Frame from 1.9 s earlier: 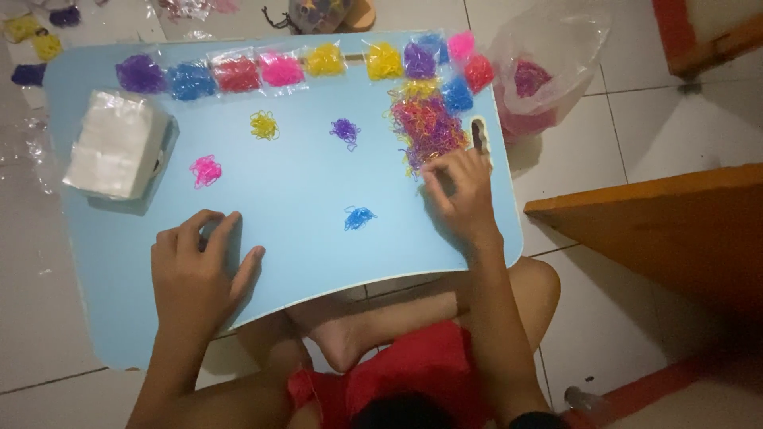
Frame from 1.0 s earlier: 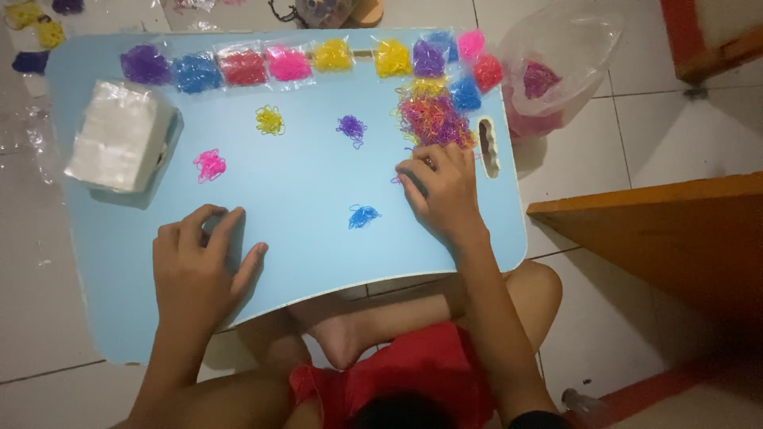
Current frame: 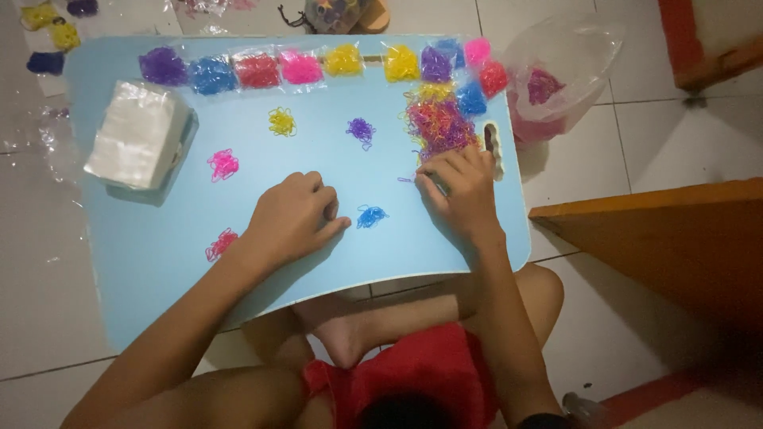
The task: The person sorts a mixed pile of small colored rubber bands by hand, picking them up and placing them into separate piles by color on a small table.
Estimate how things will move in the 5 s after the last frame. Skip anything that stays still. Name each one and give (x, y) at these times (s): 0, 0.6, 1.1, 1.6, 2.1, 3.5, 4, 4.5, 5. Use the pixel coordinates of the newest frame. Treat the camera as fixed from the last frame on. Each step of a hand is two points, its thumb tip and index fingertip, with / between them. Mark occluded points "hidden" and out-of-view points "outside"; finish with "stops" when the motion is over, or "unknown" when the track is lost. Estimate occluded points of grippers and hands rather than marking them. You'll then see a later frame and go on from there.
left hand: (342, 218)/(326, 218) (320, 187)/(321, 184) (233, 162)/(228, 163) (282, 153)/(265, 149) (339, 210)/(330, 181) (333, 184)/(331, 169) stops
right hand: (418, 174)/(418, 175) (342, 175)/(345, 173) (404, 122)/(406, 120) (331, 144)/(324, 139) (386, 117)/(382, 106) (406, 187)/(404, 177) (368, 142)/(367, 136) (346, 155)/(340, 125) (352, 152)/(349, 130)

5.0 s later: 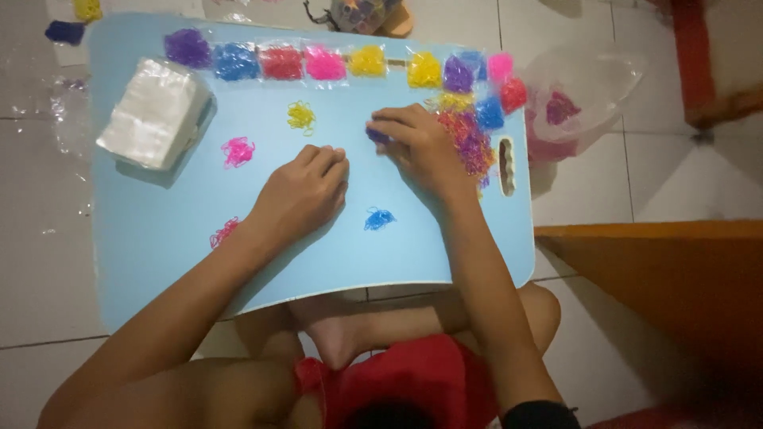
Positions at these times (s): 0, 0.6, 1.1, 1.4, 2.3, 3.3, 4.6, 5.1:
right hand: (370, 150)/(369, 128) (480, 174)/(481, 164) (475, 208)/(474, 196) (473, 206)/(477, 194) (463, 149)/(467, 142) (445, 158)/(452, 159) (364, 231)/(365, 201) (373, 225)/(379, 202)

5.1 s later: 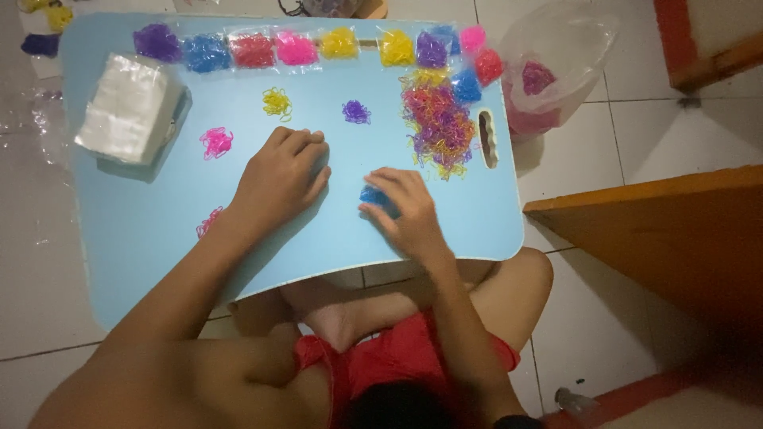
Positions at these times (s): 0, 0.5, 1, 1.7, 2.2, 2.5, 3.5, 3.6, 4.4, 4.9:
left hand: (327, 165)/(324, 149) (372, 207)/(386, 185) (372, 224)/(403, 193) (378, 227)/(390, 177) (378, 227)/(389, 176) (378, 229)/(389, 177) (377, 228)/(388, 177) (377, 229)/(388, 178) (371, 195)/(372, 187) (368, 191)/(363, 195)
right hand: (359, 205)/(363, 181) (382, 203)/(390, 177) (413, 190)/(409, 180) (463, 180)/(458, 167) (461, 173)/(462, 165) (446, 164)/(448, 161) (447, 160)/(446, 161) (448, 158)/(446, 160) (383, 191)/(385, 191) (376, 198)/(380, 191)

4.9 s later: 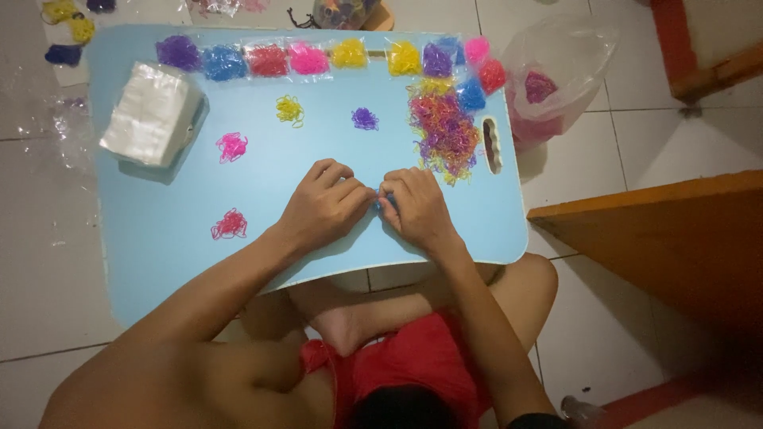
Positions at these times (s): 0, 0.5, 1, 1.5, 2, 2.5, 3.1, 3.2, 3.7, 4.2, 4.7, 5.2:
red rubber band: hidden hidden hidden (310, 171) (226, 221) hidden hidden hidden hidden hidden hidden hidden
left hand: (371, 192)/(366, 196) (376, 199)/(369, 203) (375, 200)/(363, 201) (316, 171)/(302, 174) (215, 222)/(208, 228) (250, 237)/(247, 202) (254, 239)/(246, 214) stops
right hand: (379, 198)/(382, 192) (384, 197)/(385, 199) (383, 199)/(384, 201) (423, 187)/(426, 193) (433, 172)/(435, 170) (442, 169)/(442, 164) (446, 162)/(448, 157) (449, 162)/(449, 157) (448, 163)/(452, 160) (436, 146)/(442, 135) stops

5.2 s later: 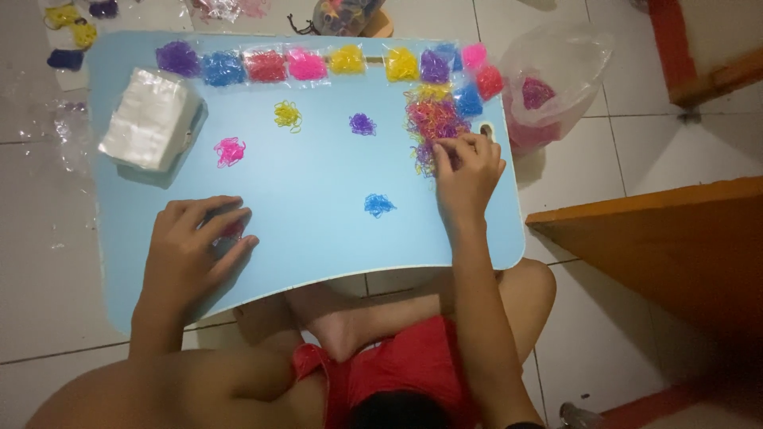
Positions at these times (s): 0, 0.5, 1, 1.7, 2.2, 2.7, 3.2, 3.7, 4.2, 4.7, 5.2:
pink rubber band: hidden hidden hidden hidden hidden hidden hidden (370, 198) (234, 145) hidden hidden
left hand: (253, 241)/(245, 216) (252, 241)/(243, 215) (252, 242)/(243, 215) (252, 243)/(243, 215) (252, 242)/(243, 215) (245, 241)/(243, 212) (298, 207)/(305, 175) (360, 199)/(360, 197) (223, 136)/(226, 143) (276, 145)/(274, 146) (317, 192)/(321, 181)
right hand: (435, 148)/(440, 143) (450, 150)/(451, 144) (447, 150)/(453, 142) (448, 149)/(449, 142) (424, 160)/(431, 151) (428, 153)/(431, 151) (416, 154)/(418, 158) (371, 194)/(373, 199) (446, 146)/(441, 145) (429, 165)/(430, 165) (422, 170)/(425, 172)

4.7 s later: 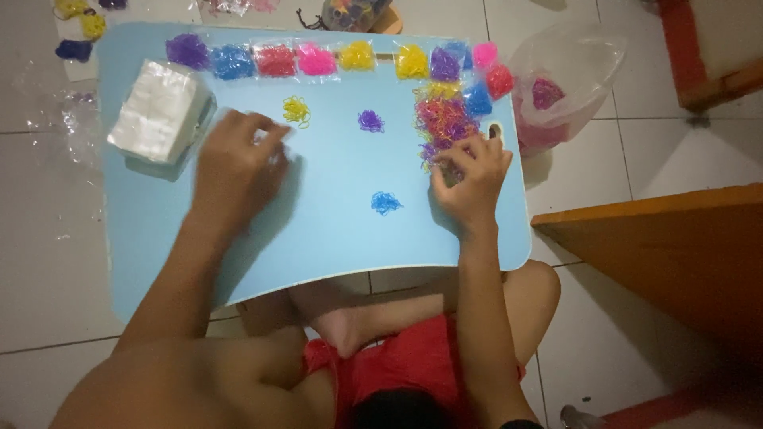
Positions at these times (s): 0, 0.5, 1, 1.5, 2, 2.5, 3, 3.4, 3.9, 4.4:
left hand: (283, 141)/(281, 142) (323, 189)/(327, 178) (350, 188)/(355, 176) (354, 182)/(354, 180) (317, 151)/(300, 123) (352, 195)/(349, 177) (351, 195)/(354, 175) (350, 195)/(352, 176) (376, 220)/(394, 191) (384, 248)/(400, 202)
right hand: (435, 164)/(437, 164) (428, 169)/(431, 170) (385, 172)/(388, 171) (374, 178)/(377, 171) (444, 151)/(436, 151) (413, 161)/(414, 161) (413, 166)/(403, 162) (391, 173)/(383, 140) (455, 161)/(436, 137) (448, 155)/(436, 155)

